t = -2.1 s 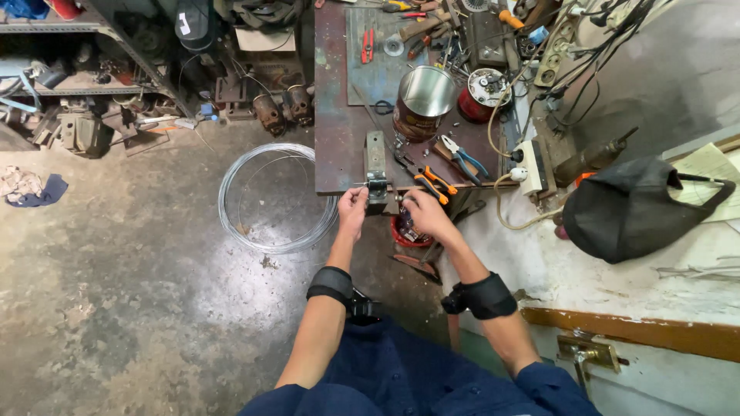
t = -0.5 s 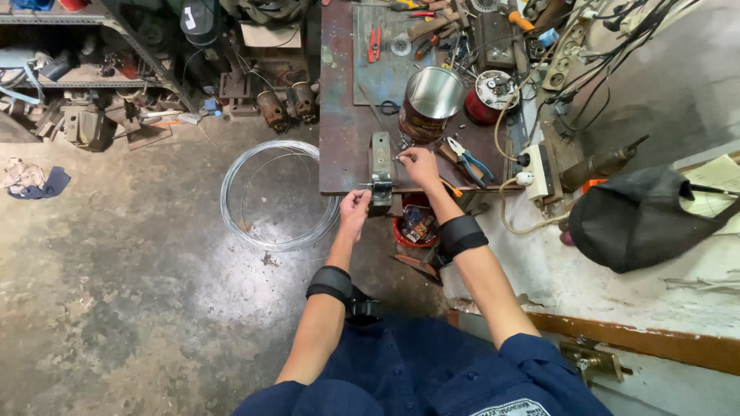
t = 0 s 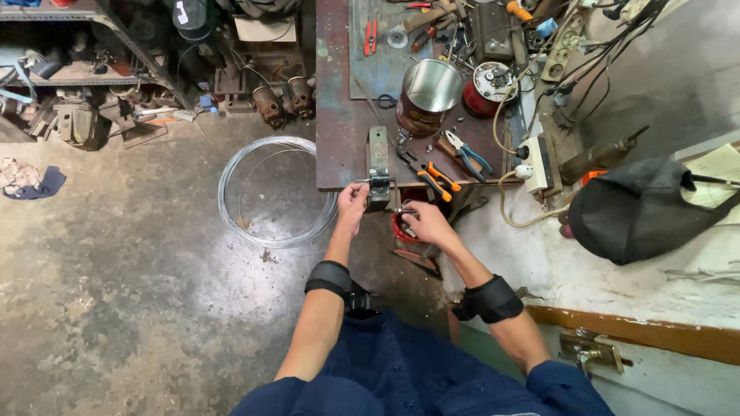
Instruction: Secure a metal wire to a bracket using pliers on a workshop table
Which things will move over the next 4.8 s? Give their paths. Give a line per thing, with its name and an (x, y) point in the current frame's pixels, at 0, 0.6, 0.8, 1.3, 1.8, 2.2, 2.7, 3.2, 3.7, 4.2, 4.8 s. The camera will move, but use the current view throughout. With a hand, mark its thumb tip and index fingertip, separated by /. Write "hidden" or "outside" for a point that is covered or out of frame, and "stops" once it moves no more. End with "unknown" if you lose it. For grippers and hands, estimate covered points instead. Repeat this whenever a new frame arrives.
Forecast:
metal crank rod: (398, 199) (392, 164) (393, 179) (399, 186) (393, 175) (398, 198) (397, 163) (395, 191) (399, 169) (395, 201) (393, 170)
right hand: (403, 217)/(406, 209) (397, 151)/(396, 147) (397, 176)/(398, 172) (407, 194)/(406, 192) (396, 164)/(397, 162) (405, 211)/(407, 211) (410, 134)/(409, 142) (405, 198)/(406, 198) (407, 151)/(408, 149) (401, 217)/(401, 212) (398, 159)/(399, 156)

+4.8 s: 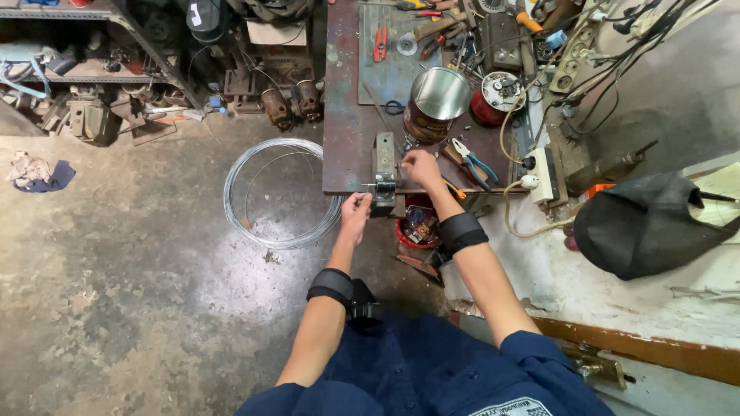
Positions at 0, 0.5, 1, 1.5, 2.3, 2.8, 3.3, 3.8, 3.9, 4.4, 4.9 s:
metal crank rod: (399, 176) (403, 202) (399, 176) (400, 205) (397, 190) (398, 198) (397, 173) (399, 202) (399, 202) (401, 173) (396, 200)
left hand: (370, 195)/(370, 198) (370, 194)/(370, 198) (371, 196)/(371, 200) (370, 195)/(369, 201) (369, 197)/(368, 201) (367, 199)/(366, 202) (368, 197)/(367, 200) (372, 192)/(370, 196) (371, 191)/(371, 194) (372, 189)/(368, 181) (371, 187)/(367, 183)
right hand: (403, 165)/(405, 161) (407, 216)/(407, 212) (404, 161)/(405, 159) (407, 225)/(405, 217) (405, 189)/(403, 186) (410, 210)/(405, 208) (404, 158)/(404, 158) (406, 214)/(405, 217) (407, 223)/(406, 220) (408, 156)/(409, 155) (402, 207)/(403, 209)

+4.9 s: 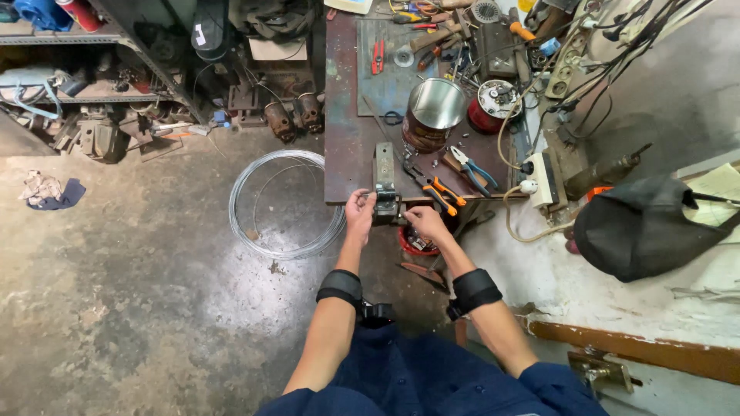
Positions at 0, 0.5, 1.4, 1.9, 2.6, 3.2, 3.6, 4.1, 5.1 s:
metal crank rod: (399, 207) (401, 204) (401, 197) (409, 198) (402, 197) (407, 176) (401, 191) (407, 183) (410, 180)
left hand: (374, 194)/(370, 191) (375, 195)/(375, 197) (377, 200)/(376, 203) stops
right hand: (405, 214)/(406, 215) (408, 216)/(408, 216) (406, 201)/(406, 197) (418, 206)/(416, 202) (407, 205)/(408, 204) (417, 163)/(415, 159) (411, 202)/(408, 194) (418, 180)/(416, 177) (420, 177)/(419, 168)

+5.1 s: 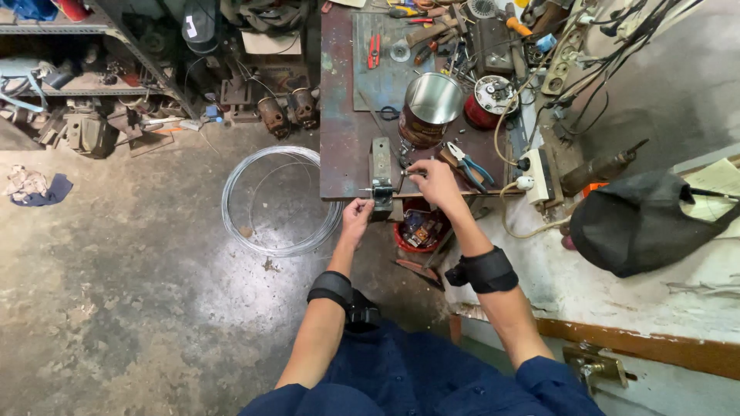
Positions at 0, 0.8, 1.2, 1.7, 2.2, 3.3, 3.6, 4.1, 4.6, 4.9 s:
metal crank rod: (401, 183) (399, 208) (395, 177) (393, 204) (397, 183) (398, 182) (394, 192) (399, 210) (393, 186) (392, 208)
right hand: (411, 180)/(410, 171) (407, 223)/(405, 217) (403, 158)/(401, 155) (399, 210)/(397, 206) (404, 166)/(404, 165) (407, 168)/(405, 168) (398, 185)/(399, 183) (410, 220)/(409, 216) (399, 174)/(399, 171) (397, 216)/(399, 209)

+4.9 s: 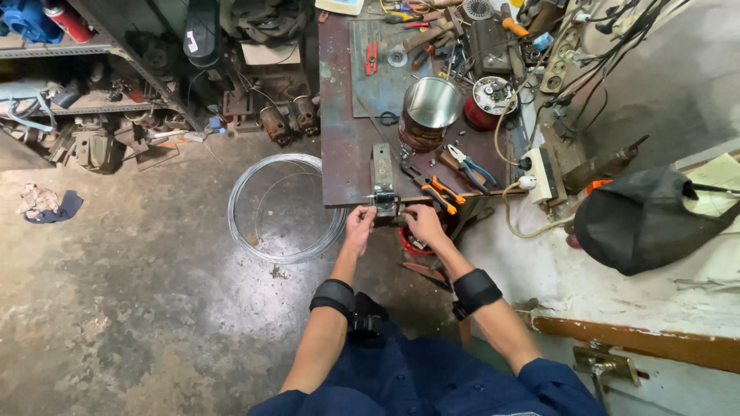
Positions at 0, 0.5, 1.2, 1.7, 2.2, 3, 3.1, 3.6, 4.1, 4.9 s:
metal crank rod: (398, 207) (405, 183) (403, 207) (397, 181) (403, 208) (401, 208) (403, 208) (399, 175) (395, 199) (399, 213)
right hand: (404, 215)/(406, 209) (413, 175)/(413, 173) (411, 219)/(412, 222) (401, 165)/(404, 171) (409, 217)/(415, 222) (405, 217)/(407, 217) (409, 227)/(410, 223) (403, 157)/(403, 164) (400, 198)/(400, 200) (406, 223)/(408, 233)

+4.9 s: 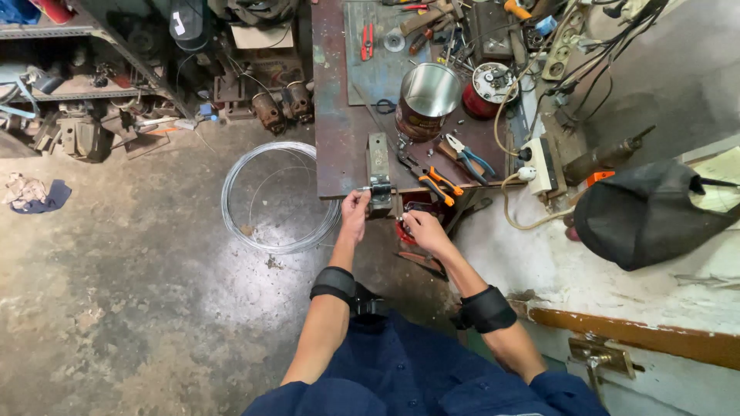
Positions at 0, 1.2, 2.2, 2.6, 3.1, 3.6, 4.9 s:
orange and black pliers: (430, 180) (430, 180) (430, 180) (430, 180) (430, 180) (430, 180) (420, 169)
metal crank rod: (397, 205) (400, 196) (394, 177) (398, 204) (401, 173) (398, 197) hidden
thin metal wire: (362, 194) (358, 216) (356, 225) (355, 224) (344, 204) (310, 199) (329, 184)
left hand: (368, 192)/(365, 199) (374, 187)/(372, 195) (370, 186)/(369, 198) (370, 184)/(371, 197) (339, 184)/(333, 196) (373, 176)/(372, 170) (391, 158)/(390, 154)
right hand: (404, 215)/(406, 225) (400, 198)/(393, 201) (395, 159)/(396, 164) (403, 217)/(404, 219) (408, 161)/(407, 156) (402, 207)/(401, 202) (428, 190)/(429, 174)

